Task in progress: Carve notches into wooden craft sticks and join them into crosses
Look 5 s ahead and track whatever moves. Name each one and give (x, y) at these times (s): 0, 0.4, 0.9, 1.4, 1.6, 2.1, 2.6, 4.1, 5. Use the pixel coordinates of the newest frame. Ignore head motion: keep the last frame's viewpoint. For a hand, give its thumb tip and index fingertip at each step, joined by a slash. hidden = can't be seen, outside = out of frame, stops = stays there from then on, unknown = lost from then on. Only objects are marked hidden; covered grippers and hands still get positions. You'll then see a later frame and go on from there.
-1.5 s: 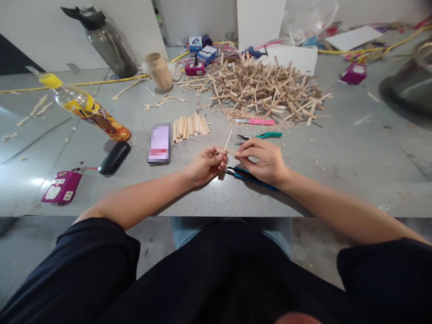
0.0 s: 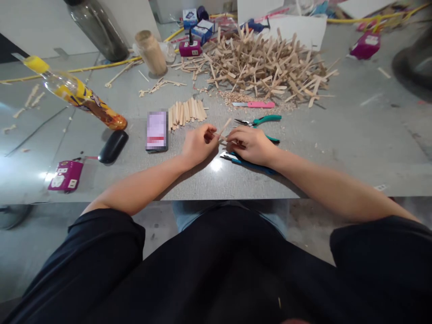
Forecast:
blue utility knife: (247, 165) (247, 165) (255, 157) (269, 125) (269, 122) (278, 118) (283, 115) (269, 128) (265, 147)
wooden craft stick cross: (222, 136) (212, 134) (213, 135) (210, 133) stops
single wooden craft stick: hidden hidden (244, 145) (244, 145) (250, 148) (236, 160) (258, 159) (219, 151) (223, 149)
left hand: (215, 138)/(215, 134) (206, 135)/(207, 136) (209, 134)/(213, 130) (245, 173)/(246, 166) (239, 161)/(248, 160) (220, 148)/(223, 153) (242, 146)/(245, 151) (229, 210)/(229, 170) (226, 210)/(230, 168)
right hand: (229, 146)/(226, 146) (228, 148)/(227, 148) (236, 157)/(241, 151) (247, 113)/(256, 118) (247, 112)/(261, 118) (251, 106)/(265, 115) (260, 98)/(268, 111) (250, 138)/(252, 126) (241, 161)/(232, 146)

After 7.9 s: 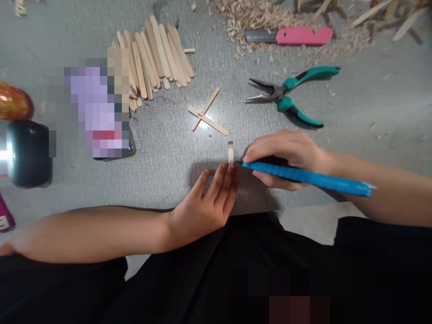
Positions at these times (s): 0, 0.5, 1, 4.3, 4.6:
blue utility knife: hidden (306, 176) (308, 176) hidden (326, 163)
left hand: (227, 195)/(234, 175) (228, 195)/(234, 175) (229, 194)/(233, 175) (236, 184)/(233, 148) (234, 183)/(230, 149)

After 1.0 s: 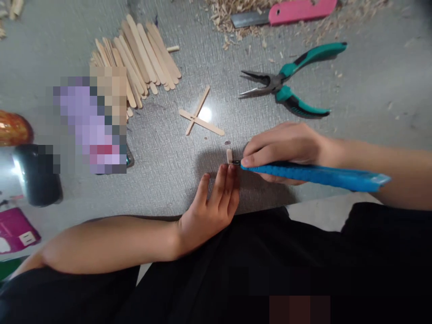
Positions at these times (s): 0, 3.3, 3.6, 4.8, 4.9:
blue utility knife: (312, 176) hidden (331, 161) (308, 185) (309, 189)
single wooden craft stick: (229, 165) (232, 162) (232, 161) (236, 152) (236, 153)
left hand: (232, 195)/(235, 175) (238, 183)/(232, 147) (236, 182)/(229, 148) (242, 216)/(256, 157) (241, 216)/(253, 160)

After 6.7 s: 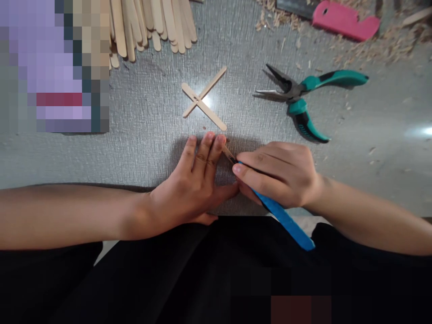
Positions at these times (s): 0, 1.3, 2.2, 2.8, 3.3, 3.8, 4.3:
blue utility knife: (278, 212) (282, 216) (295, 201) (291, 201) (291, 201) (290, 206) (290, 206)
left hand: (216, 214)/(239, 169) (214, 212)/(241, 167) (218, 217)/(257, 169) (218, 212)/(249, 168) (220, 213)/(253, 166) stops
right hand: (240, 171)/(238, 174) (242, 175)/(244, 178) (247, 173)/(245, 172) (246, 175)/(244, 173) (247, 173)/(243, 174) (247, 177)/(244, 177) (250, 178)/(247, 180)

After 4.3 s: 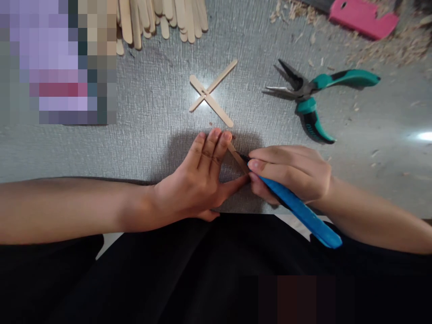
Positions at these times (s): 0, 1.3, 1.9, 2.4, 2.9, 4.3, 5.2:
blue utility knife: (295, 205) (330, 180) (368, 162) (369, 145) (359, 151) (338, 191) (315, 171)
left hand: (223, 209)/(257, 162) (210, 203)/(248, 172) (211, 197)/(245, 169) (212, 197)/(255, 170) (214, 198)/(255, 169) (218, 206)/(256, 164) (212, 204)/(256, 174)
right hand: (254, 176)/(252, 178) (249, 169)/(253, 154) (295, 172)/(278, 157) (272, 137)/(281, 151) (258, 139)/(279, 158) (251, 182)/(271, 176) (220, 167)/(245, 149)

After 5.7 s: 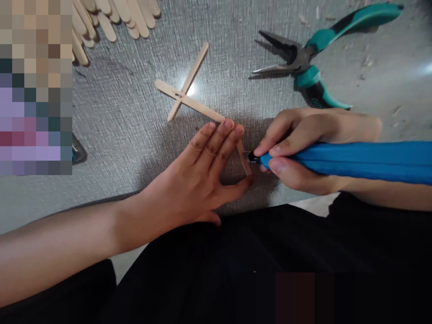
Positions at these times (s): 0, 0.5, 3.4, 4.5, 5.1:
blue utility knife: (348, 160) (348, 160) hidden (347, 204) (340, 239)
single wooden craft stick: (243, 155) (243, 155) (241, 165) (227, 175) (250, 203)
left hand: (219, 209)/(261, 171) (220, 210)/(262, 171) (228, 162)/(225, 157) (255, 215)/(227, 183) (268, 256)/(226, 202)
right hand: (244, 164)/(272, 157) (239, 164)/(262, 157) unknown

